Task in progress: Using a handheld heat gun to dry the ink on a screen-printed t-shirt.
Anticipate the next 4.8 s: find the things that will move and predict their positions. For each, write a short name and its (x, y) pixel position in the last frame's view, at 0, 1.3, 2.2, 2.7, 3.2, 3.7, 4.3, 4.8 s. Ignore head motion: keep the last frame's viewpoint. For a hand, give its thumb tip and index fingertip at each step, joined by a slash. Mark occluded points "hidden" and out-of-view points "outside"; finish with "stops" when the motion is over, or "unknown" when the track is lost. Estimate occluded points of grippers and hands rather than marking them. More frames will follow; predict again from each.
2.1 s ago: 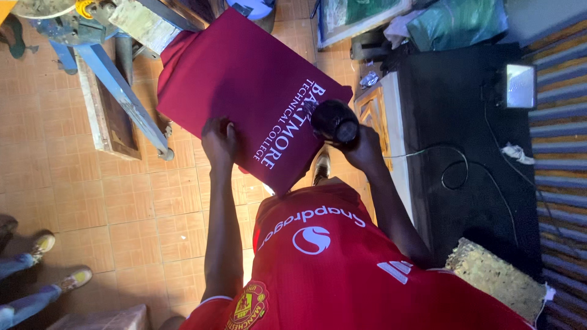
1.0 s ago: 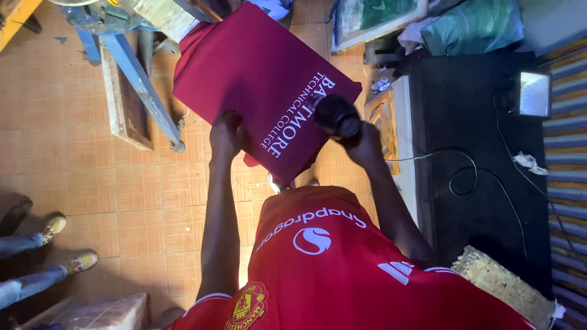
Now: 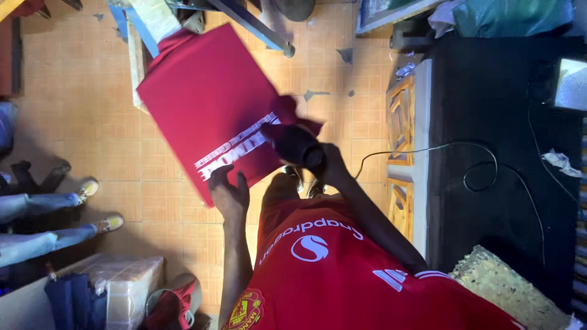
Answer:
black hair dryer (heat gun): (295, 147) (379, 104) (367, 21) (324, 68) (350, 58) (304, 73) (284, 106) (333, 59)
maroon printed t-shirt: (216, 112) (23, 68) (23, 68) (23, 68) (23, 68) (23, 68) hidden hidden
maroon printed t-shirt: hidden (305, 7) (272, 53) (252, 58) (248, 61) (246, 64) (247, 67) (246, 68)
yellow-armed screen printing carousel: (110, 2) outside outside outside outside outside outside outside
left hand: (240, 175)/(233, 167) (311, 103)/(299, 94) (277, 138)/(273, 129) (258, 148)/(260, 141) (250, 144)/(251, 138) (237, 139)/(231, 132) (228, 123)/(221, 112) (234, 131)/(229, 119)
right hand: (307, 160)/(310, 157) (373, 90)/(375, 94) (345, 57)/(354, 64) (312, 88)/(327, 90) (334, 80)/(349, 81) (297, 90)/(312, 87) (292, 126)/(293, 115) (319, 86)/(333, 79)

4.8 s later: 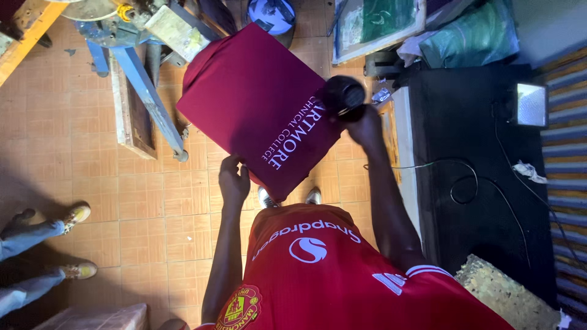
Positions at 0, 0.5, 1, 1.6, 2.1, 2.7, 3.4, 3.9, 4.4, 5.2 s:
black hair dryer (heat gun): (343, 97) (282, 157) (349, 94) (320, 146) (288, 162) (295, 146) (349, 112) (313, 172) (336, 152) (322, 153)
maroon printed t-shirt: (261, 108) (266, 108) (261, 112) (267, 113) (267, 113) (264, 117) (260, 119) (268, 120) (272, 117) (290, 116)
yellow-armed screen printing carousel: (81, 5) (84, 3) (84, 13) (91, 27) (91, 27) (85, 21) (68, 12) outside outside outside
left hand: (245, 167)/(240, 156) (240, 160)/(236, 153) (236, 166)/(232, 157) (236, 167)/(231, 158) (230, 170)/(226, 161) (233, 163)/(228, 153) (236, 168)/(234, 159) (243, 154)/(239, 146) (242, 160)/(239, 153) (241, 159)/(238, 150)
right hand: (332, 122)/(343, 115) (291, 176)/(295, 159) (339, 117)/(350, 114) (315, 165)/(331, 158) (295, 175)/(298, 166) (304, 161)/(311, 148) (340, 133)/(354, 126) (306, 198)/(312, 189) (333, 167)/(339, 163) (323, 162)/(332, 160)

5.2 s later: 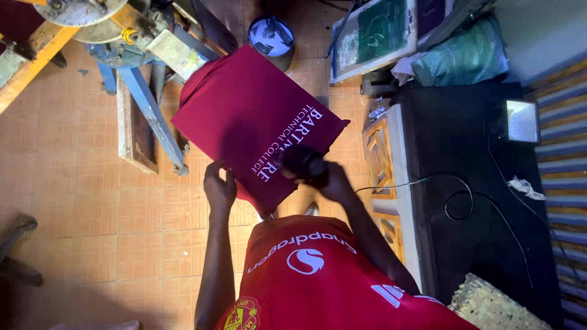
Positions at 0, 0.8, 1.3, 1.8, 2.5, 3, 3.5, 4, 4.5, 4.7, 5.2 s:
black hair dryer (heat gun): (304, 165) (314, 139) (321, 135) (328, 150) (382, 131) (360, 118) (351, 74) (291, 141) (327, 90) (333, 88) (334, 96)
maroon printed t-shirt: (257, 126) (262, 123) (259, 126) (186, 183) (31, 130) stops
maroon printed t-shirt: hidden hidden hidden hidden (317, 25) (292, 75) (267, 101) (265, 108) (256, 113) stops
yellow-armed screen printing carousel: (81, 13) outside outside outside outside (105, 4) (97, 27) (97, 27) (86, 38) (86, 30) (90, 20)
left hand: (228, 171)/(225, 162) (247, 153)/(243, 143) (256, 156)/(254, 146) (258, 167)/(254, 157) (291, 146)/(290, 140) (298, 148)/(287, 142) (276, 168)/(275, 161) (260, 176)/(259, 171) (253, 181)/(250, 174) (253, 177)/(251, 171) (244, 170)/(241, 164)
right hand: (303, 174)/(314, 172) (320, 155)/(328, 154) (323, 156)/(329, 152) (318, 169)/(326, 163) (356, 144)/(358, 147) (346, 134)/(362, 126) (340, 94)/(348, 99) (295, 158)/(303, 145) (326, 108)/(333, 108) (327, 113)/(331, 110) (329, 119)/(339, 118)

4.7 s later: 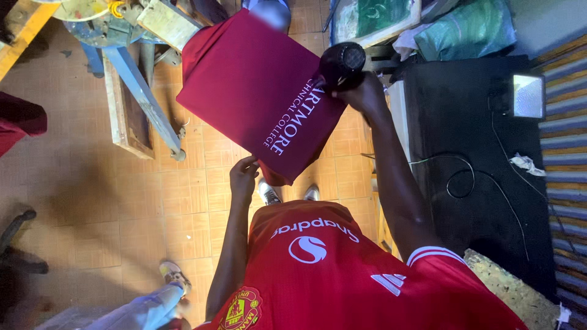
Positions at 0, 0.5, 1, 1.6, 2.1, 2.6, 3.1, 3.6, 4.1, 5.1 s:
black hair dryer (heat gun): (342, 66) (343, 74) (329, 96) (323, 107) (311, 123) (301, 137) (310, 110) (337, 50) (338, 61) (283, 146)
yellow-armed screen printing carousel: (72, 5) outside outside (46, 11) stops
left hand: (258, 162)/(256, 157) (248, 156)/(245, 149) (249, 153)/(245, 146) (247, 152)/(242, 146) (249, 156)/(246, 148) (245, 160)/(241, 153) (243, 160)/(239, 155) (243, 154)/(242, 147) stops
right hand: (336, 94)/(340, 90) (337, 100)/(348, 98) (328, 122)/(341, 116) (321, 123)/(337, 122) (307, 148)/(322, 141) (304, 158)/(320, 154) (304, 135)/(320, 125) (327, 75)/(341, 72) (331, 90)/(340, 84) (291, 163)/(300, 153)

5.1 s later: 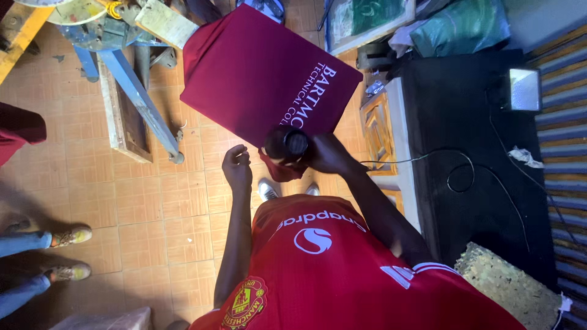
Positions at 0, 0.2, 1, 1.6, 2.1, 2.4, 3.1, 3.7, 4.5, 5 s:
black hair dryer (heat gun): (286, 146) (296, 149) (302, 139) (334, 86) (320, 102) (345, 89) (351, 115) (336, 139) (369, 115) (346, 109)
maroon printed t-shirt: (267, 88) (267, 88) (267, 88) (266, 87) (266, 89) (266, 89) (263, 96) (186, 168) (10, 128) (10, 128)
yellow-armed screen printing carousel: (66, 6) (66, 6) outside outside outside outside outside outside outside outside
left hand: (246, 155)/(242, 148) (246, 152)/(242, 145) (248, 148)/(245, 140) (262, 152)/(257, 145) (254, 155)/(251, 154) (244, 162)/(242, 168) (258, 154)/(253, 162) (272, 150)/(269, 145) (280, 141)/(280, 135) (289, 135)/(283, 123)
right hand: (296, 162)/(303, 152) (300, 166)/(311, 152) (311, 152)/(315, 142) (335, 97)/(340, 105) (322, 126)/(329, 117) (345, 108)/(354, 109) (331, 134)/(336, 129) (332, 144)/(329, 136) (348, 127)/(348, 136) (338, 125)/(348, 115)

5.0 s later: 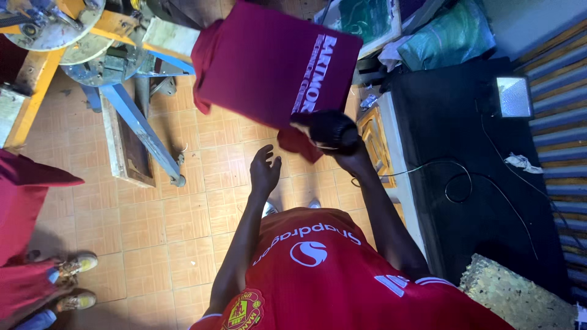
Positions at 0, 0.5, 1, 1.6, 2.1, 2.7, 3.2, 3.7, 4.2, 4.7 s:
black hair dryer (heat gun): (330, 131) (337, 68) (325, 69) (316, 102) (315, 118) (302, 122) (270, 180) (305, 158) (297, 141) (328, 89)
maroon printed t-shirt: (275, 72) (259, 104) (252, 110) (245, 114) (247, 116) (245, 121) stops
yellow-armed screen printing carousel: (53, 23) (48, 26) (42, 27) (42, 30) (41, 35) (43, 42) (47, 43) (50, 42) (43, 43) (44, 33)
left hand: (278, 158)/(272, 146) (266, 171)/(258, 159) (251, 173)/(243, 163) (246, 174)/(239, 167) (246, 175)/(239, 168) (238, 181)/(232, 172) (235, 177)/(231, 168) (235, 176)/(232, 168) (242, 174)/(239, 167) (242, 177)/(236, 169)
right hand: (323, 146)/(333, 136) (324, 92)/(332, 87) (317, 94)/(325, 87) (312, 126)/(327, 125) (311, 139)/(325, 129) (301, 143)/(315, 135) (285, 192)/(286, 181) (307, 175)/(318, 166) (305, 161)/(308, 149) (318, 113)/(331, 106)

